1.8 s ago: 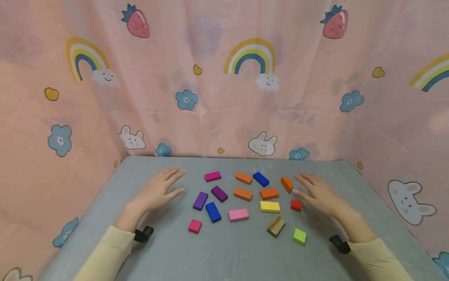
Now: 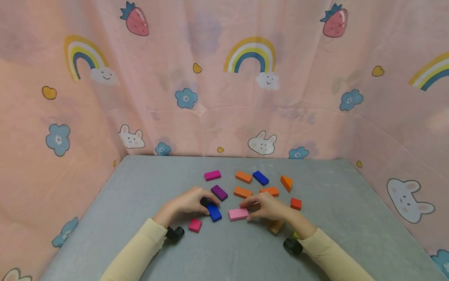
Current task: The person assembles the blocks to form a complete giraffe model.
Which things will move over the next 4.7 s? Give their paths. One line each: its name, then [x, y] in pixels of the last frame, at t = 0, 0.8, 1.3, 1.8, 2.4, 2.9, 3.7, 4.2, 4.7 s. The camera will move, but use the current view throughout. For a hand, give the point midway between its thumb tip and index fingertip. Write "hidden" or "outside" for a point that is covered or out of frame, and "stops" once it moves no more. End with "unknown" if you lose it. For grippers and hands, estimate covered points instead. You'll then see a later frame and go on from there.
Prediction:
blue rectangular block: [214, 212] [215, 212] [219, 217] [222, 224] stops
left hand: [222, 208] [222, 209] [225, 217] [228, 223] [228, 224] [228, 225] [223, 225] [222, 231] [222, 232]

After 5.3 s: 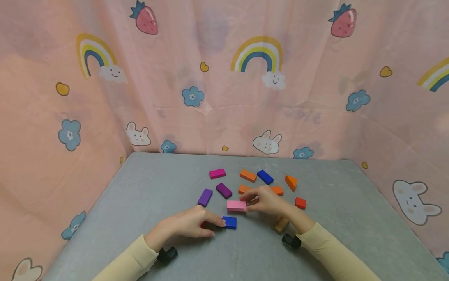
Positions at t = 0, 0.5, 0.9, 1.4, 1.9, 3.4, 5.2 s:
light pink rectangular block: [236, 206] [229, 209] [227, 211] [227, 212] [226, 212] [231, 212] [231, 212]
left hand: [227, 229] [227, 229] [227, 230] [227, 229] [227, 229] [232, 219] [232, 219]
right hand: [248, 204] [240, 208] [239, 210] [238, 211] [238, 211] [272, 207] [286, 219]

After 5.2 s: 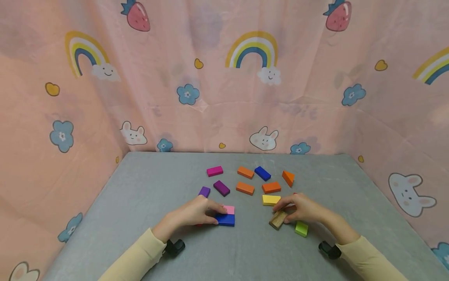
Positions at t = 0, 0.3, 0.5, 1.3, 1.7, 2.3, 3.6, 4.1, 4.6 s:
natural wood rectangular block: [279, 219] [273, 219] [265, 216] [247, 219] stops
right hand: [284, 215] [279, 214] [272, 213] [255, 217] [253, 220] [251, 220] [282, 199] stops

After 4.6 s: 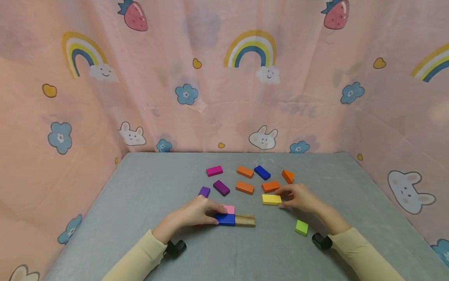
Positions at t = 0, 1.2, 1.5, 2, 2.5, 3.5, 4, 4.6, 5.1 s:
yellow rectangular block: [272, 200] [268, 199] [260, 202] [250, 203] [245, 206] [244, 208] stops
right hand: [282, 199] [279, 200] [271, 202] [261, 204] [256, 206] [255, 208] stops

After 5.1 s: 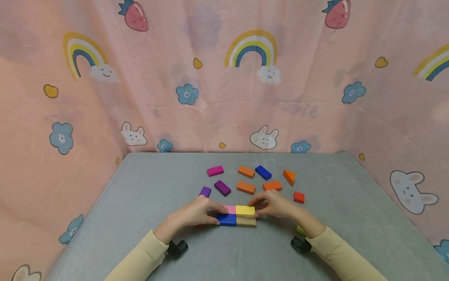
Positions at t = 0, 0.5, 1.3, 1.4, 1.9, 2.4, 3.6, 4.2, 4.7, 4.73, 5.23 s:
orange rectangular block: [272, 186] [272, 186] [272, 186] [272, 186] [270, 187] [268, 188] [267, 188] [266, 200] [258, 219] [258, 221] [255, 234]
right hand: [256, 210] [258, 206] [276, 181] [278, 180] [278, 184] [272, 184] [273, 187] [272, 201] [264, 219] [264, 220] [260, 233]

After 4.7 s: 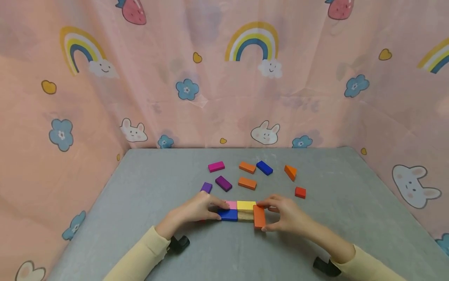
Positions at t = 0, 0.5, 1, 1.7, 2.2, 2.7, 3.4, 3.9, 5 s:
orange rectangular block: [260, 217] [256, 230] stops
right hand: [265, 216] [261, 229] [260, 231] [259, 231] [259, 231] [256, 212] [256, 215] stops

